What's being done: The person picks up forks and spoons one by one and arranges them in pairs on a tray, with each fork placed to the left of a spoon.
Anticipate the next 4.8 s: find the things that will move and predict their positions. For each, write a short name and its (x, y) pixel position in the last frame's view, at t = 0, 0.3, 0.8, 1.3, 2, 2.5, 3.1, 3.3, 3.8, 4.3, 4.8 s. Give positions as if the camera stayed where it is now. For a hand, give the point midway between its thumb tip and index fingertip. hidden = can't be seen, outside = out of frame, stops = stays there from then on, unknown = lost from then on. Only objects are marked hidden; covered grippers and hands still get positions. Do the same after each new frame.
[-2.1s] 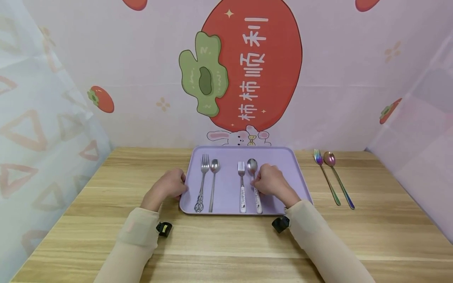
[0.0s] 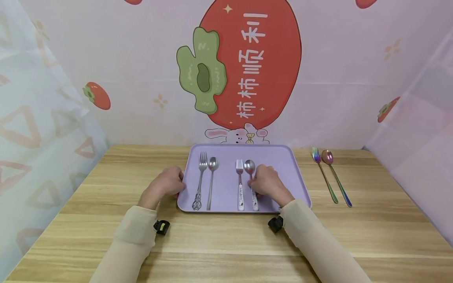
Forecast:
right hand: (248, 187) (248, 186) (249, 186) (250, 185) (254, 182) (258, 180) (282, 174) (289, 173) (300, 172) (308, 173) (316, 172)

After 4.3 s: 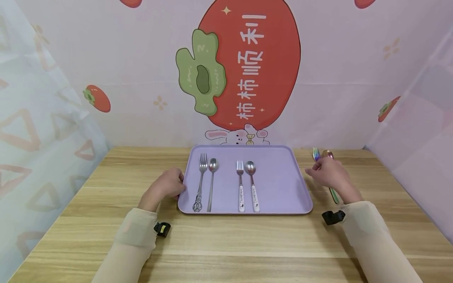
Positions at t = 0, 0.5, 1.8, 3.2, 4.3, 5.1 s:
right hand: (308, 173) (317, 172) (323, 178) (326, 182) (322, 181) (321, 183)

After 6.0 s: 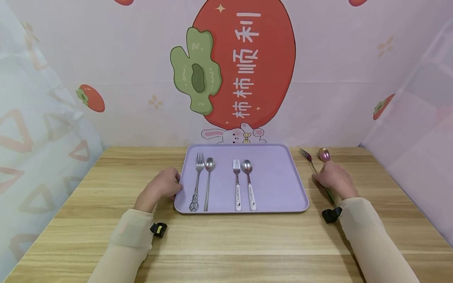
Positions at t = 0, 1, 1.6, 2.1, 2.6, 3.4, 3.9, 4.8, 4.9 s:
iridescent rainbow fork: (317, 174) (317, 170) (315, 166) (312, 162) (306, 164) (293, 170) (288, 174) (285, 173) (284, 173)
right hand: (317, 179) (315, 175) (315, 171) (313, 170) (309, 171) (299, 177) (288, 178) (285, 178) (284, 179)

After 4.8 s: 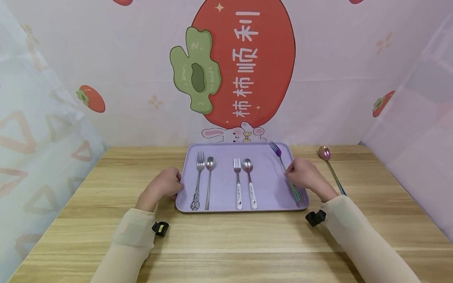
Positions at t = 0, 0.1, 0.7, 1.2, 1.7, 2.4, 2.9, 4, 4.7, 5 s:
iridescent rainbow fork: (285, 171) (285, 172) (274, 175) (270, 177) stops
right hand: (285, 177) (285, 178) (276, 182) (272, 183) (271, 183) (271, 183) (271, 185) (271, 185) (273, 184) (274, 182)

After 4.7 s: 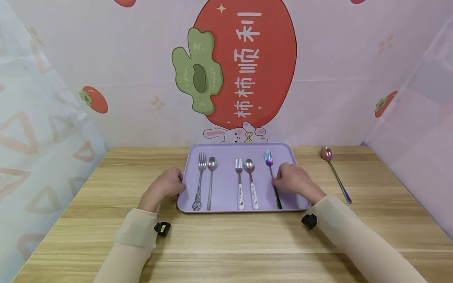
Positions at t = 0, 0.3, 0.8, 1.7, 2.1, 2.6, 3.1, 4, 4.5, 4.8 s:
right hand: (274, 184) (275, 182) (280, 176) (295, 170) (302, 166) (309, 165) (318, 165) (329, 170) (333, 172) (333, 173)

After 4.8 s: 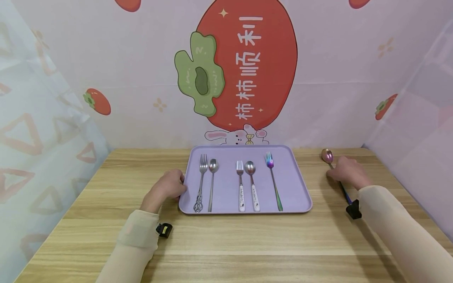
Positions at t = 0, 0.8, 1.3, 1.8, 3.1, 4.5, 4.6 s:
iridescent rainbow spoon: (337, 177) (336, 177) (336, 177) (336, 177) (332, 176) (328, 169) (328, 169)

